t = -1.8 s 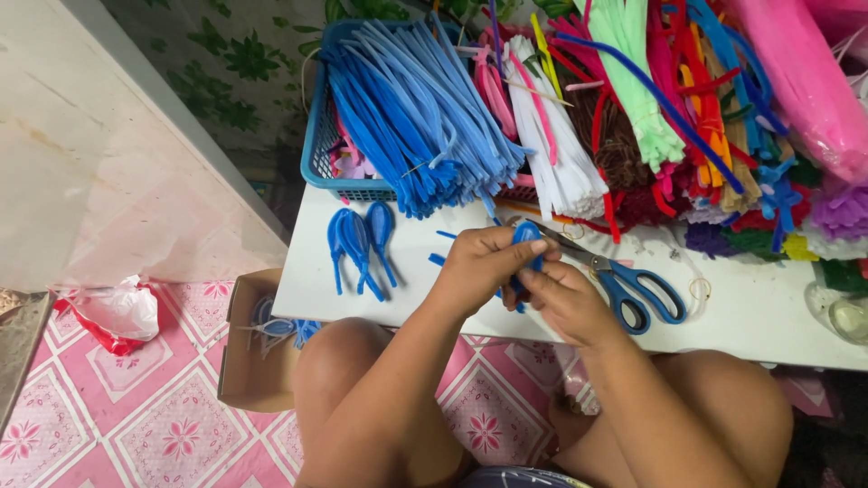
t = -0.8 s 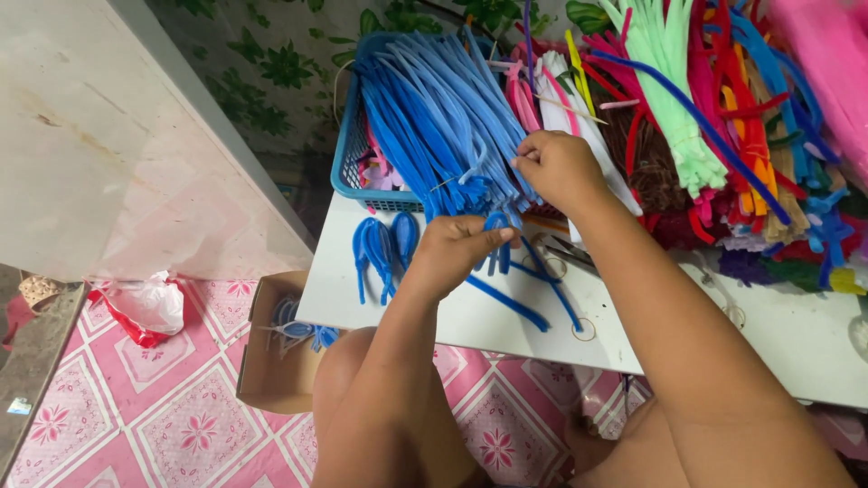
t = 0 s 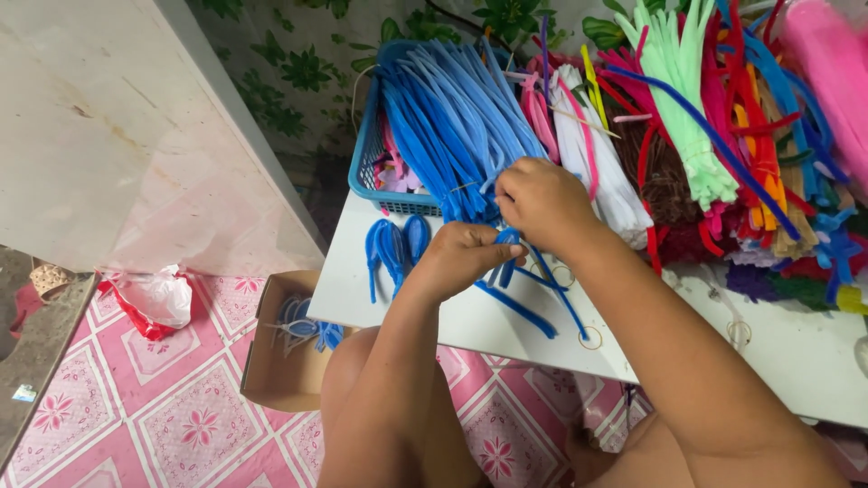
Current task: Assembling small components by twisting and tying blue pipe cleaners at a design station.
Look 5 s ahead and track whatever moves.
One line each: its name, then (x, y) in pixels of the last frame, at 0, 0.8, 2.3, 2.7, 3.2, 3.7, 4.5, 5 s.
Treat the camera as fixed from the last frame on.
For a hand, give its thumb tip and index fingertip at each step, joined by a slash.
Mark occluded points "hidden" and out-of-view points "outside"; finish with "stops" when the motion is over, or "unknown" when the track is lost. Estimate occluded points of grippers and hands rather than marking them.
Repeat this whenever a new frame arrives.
blue pipe cleaner petal: (507, 247) (647, 335) (581, 299) (583, 295) (592, 306) (528, 228) (611, 307) (623, 349)
long dark blue pipe cleaner: hidden (698, 320) (666, 443) (653, 428) (615, 342) (646, 290) (624, 337) (661, 290)
left hand: (522, 248)/(503, 275) (660, 345)/(658, 335) (593, 307)/(606, 301) (587, 308)/(594, 304) (588, 310)/(577, 322) (533, 237)/(526, 238) (602, 305)/(604, 299) (608, 355)/(593, 363)
right hand: (502, 198)/(510, 198) (757, 350)/(764, 330) (619, 361)/(618, 346) (613, 343)/(616, 329) (598, 325)/(605, 309) (825, 334)/(805, 309) (638, 262)/(617, 235) (718, 225)/(681, 223)

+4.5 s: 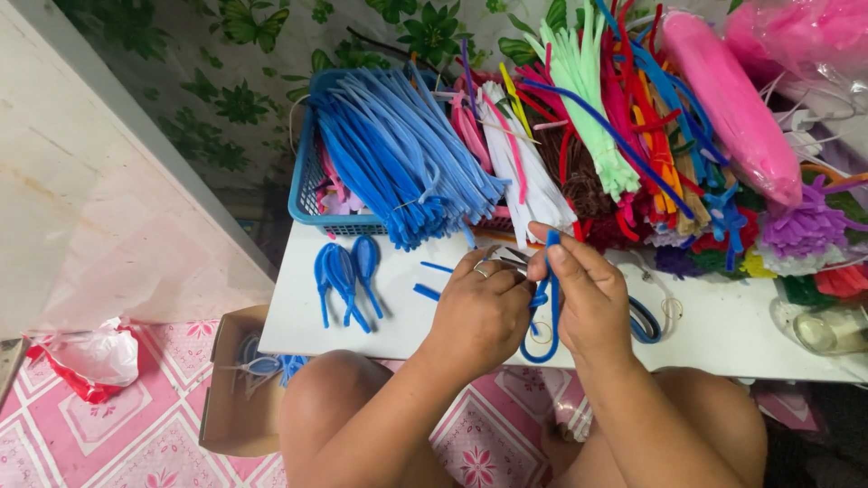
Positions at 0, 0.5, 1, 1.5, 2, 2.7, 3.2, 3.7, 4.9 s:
blue pipe cleaner petal: (537, 293) (557, 330) (554, 358) (547, 376) (532, 359) (525, 370) (546, 367) (562, 362) (542, 313)
long dark blue pipe cleaner: (552, 319) (578, 271) (583, 316) (570, 360) (549, 343) (544, 365) (607, 383) (605, 372) (510, 273)
left hand: (528, 292)/(532, 286) (544, 338)/(532, 348) (560, 364)/(531, 372) (545, 381)/(523, 389) (539, 355)/(547, 358) (535, 354)/(542, 357) (547, 359)/(553, 369) (566, 356)/(554, 373) (538, 303)/(533, 298)
right hand: (554, 248)/(535, 226) (613, 206)/(584, 209) (593, 303)/(567, 260) (566, 366)/(573, 362) (566, 347)/(580, 351) (562, 345)/(553, 344) (577, 364)/(565, 361) (605, 354)/(580, 344) (552, 313)/(552, 312)

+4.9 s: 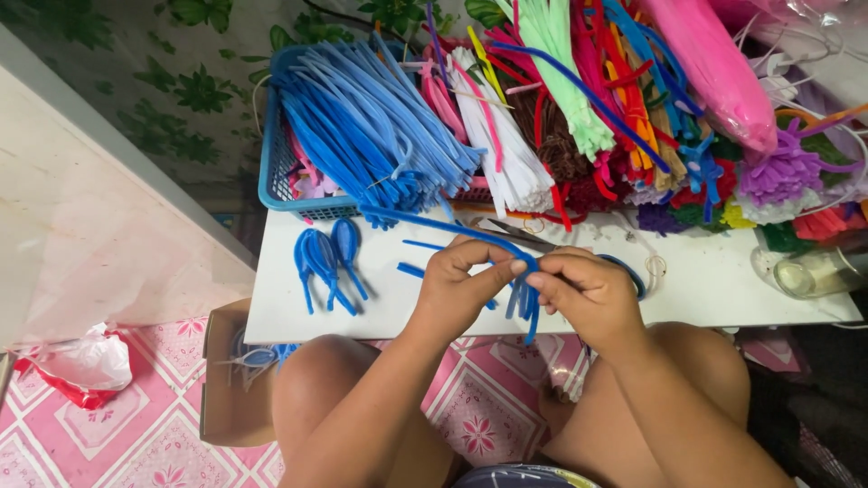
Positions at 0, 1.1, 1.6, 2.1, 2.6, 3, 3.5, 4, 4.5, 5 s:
blue pipe cleaner petal: (523, 278) (525, 269) (522, 267) (523, 264) (526, 265) (527, 268) (509, 282) (515, 292) (526, 296) (517, 315)
long dark blue pipe cleaner: (488, 241) (527, 250) (522, 246) (526, 240) (528, 235) (530, 238) (502, 253) hidden hidden hidden
left hand: (518, 269)/(513, 264) (507, 285)/(503, 285) (503, 283)/(497, 293) (514, 273)/(508, 286) (516, 259)/(514, 240) (520, 267)/(506, 271) (540, 268)/(521, 316) (494, 305)/(496, 272) (526, 322)/(514, 333) (535, 320)/(547, 328)
right hand: (533, 277)/(533, 277) (542, 265)/(550, 280) (544, 264)/(530, 274) (511, 296)/(495, 305) (511, 302)/(490, 307) (509, 296)/(493, 319) (502, 322)/(517, 354) (523, 308)/(552, 317) (551, 293)/(544, 267) (562, 295)/(560, 288)

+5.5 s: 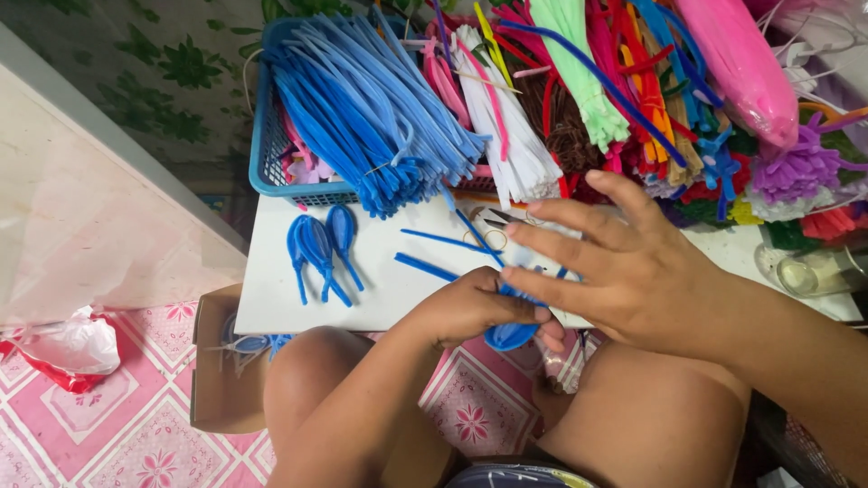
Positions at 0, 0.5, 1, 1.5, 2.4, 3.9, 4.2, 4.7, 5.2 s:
blue pipe cleaner petal: (513, 323) (511, 326) (503, 328) (499, 319) (535, 300) (503, 294) (502, 318) (528, 276) (528, 285)
left hand: (538, 314)/(550, 323) (536, 326)/(550, 339) (527, 305)/(538, 311) (526, 296)/(537, 303) (541, 313)/(512, 340) (523, 262)/(523, 289) (524, 294)/(512, 316) (516, 279)/(510, 283) (515, 278)/(513, 286)
right hand: (546, 298)/(512, 271) (564, 303)/(523, 272) (551, 298)/(526, 281) (545, 286)/(526, 274) (541, 274)/(545, 268) (538, 253)/(537, 250) (527, 269)/(533, 263) (536, 299)/(538, 270) (537, 285)/(545, 284)

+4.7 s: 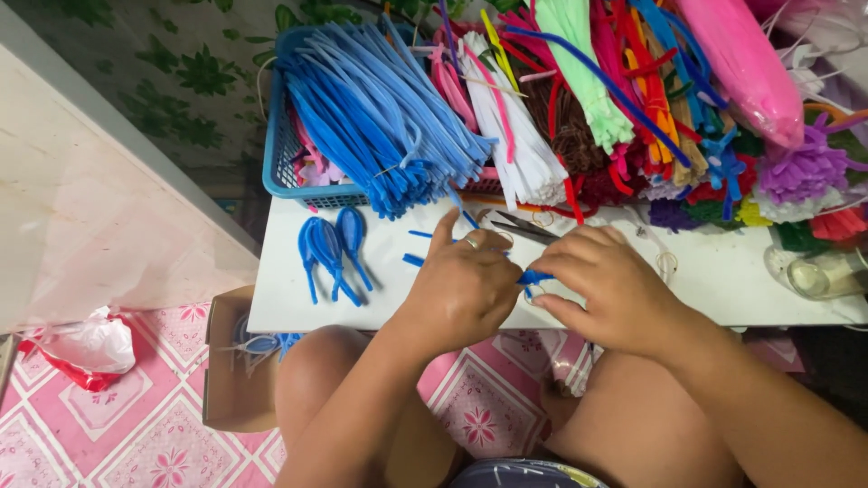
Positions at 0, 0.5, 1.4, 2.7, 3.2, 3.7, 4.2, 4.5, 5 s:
blue pipe cleaner petal: (528, 278) (528, 288) (524, 271) (533, 311) (532, 314) (537, 263) (544, 266) (553, 260) (514, 238)
left hand: (515, 281)/(510, 285) (515, 280)/(513, 288) (531, 289)/(520, 300) (544, 311)/(539, 320) (545, 315)/(541, 322) (524, 283)/(514, 280) (529, 295)/(519, 293) (532, 281)/(533, 286) (514, 266)/(502, 274)
right hand: (536, 301)/(537, 272) (537, 287)/(545, 287) (540, 249)/(533, 236) (557, 286)/(545, 276) (563, 285)/(550, 279) (560, 256)/(563, 263) (564, 238)/(559, 244) (553, 271)/(532, 247) (534, 264)/(534, 261)

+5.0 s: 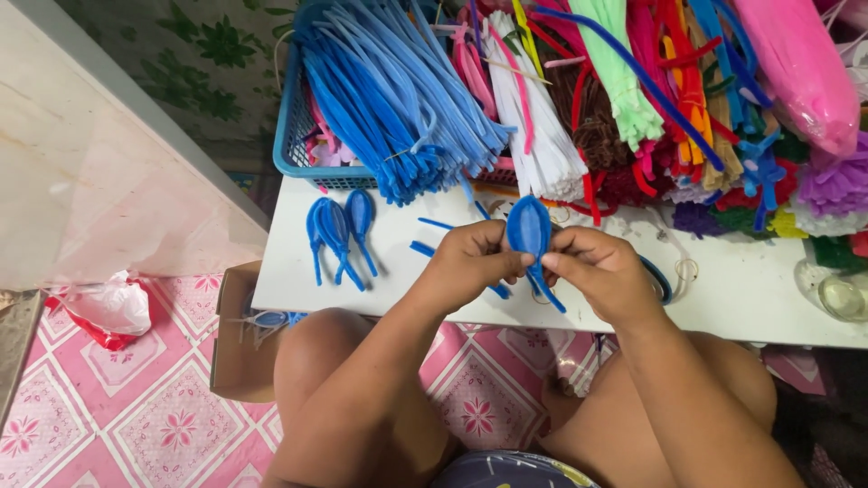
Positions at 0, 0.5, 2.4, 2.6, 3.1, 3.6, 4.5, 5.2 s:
blue pipe cleaner petal: (528, 230) (523, 226) (350, 212) (350, 212) (350, 212) (350, 212) hidden hidden
long light blue pipe cleaner: hidden hidden (642, 218) (605, 98) (500, 109) (454, 130) (440, 236) (413, 202)
left hand: (525, 261)/(512, 268) (508, 257)/(503, 251) (427, 212)/(445, 193) (440, 202)/(442, 185) (505, 224)/(501, 231) (512, 238)/(511, 237) (381, 198)/(391, 186) (392, 177)/(402, 174)
right hand: (547, 260)/(548, 257) (533, 255)/(536, 257) (826, 255)/(820, 251) (732, 211)/(750, 196) (519, 237)/(520, 239) (521, 247)/(518, 248) (518, 282)/(520, 298) (488, 241)/(484, 230)

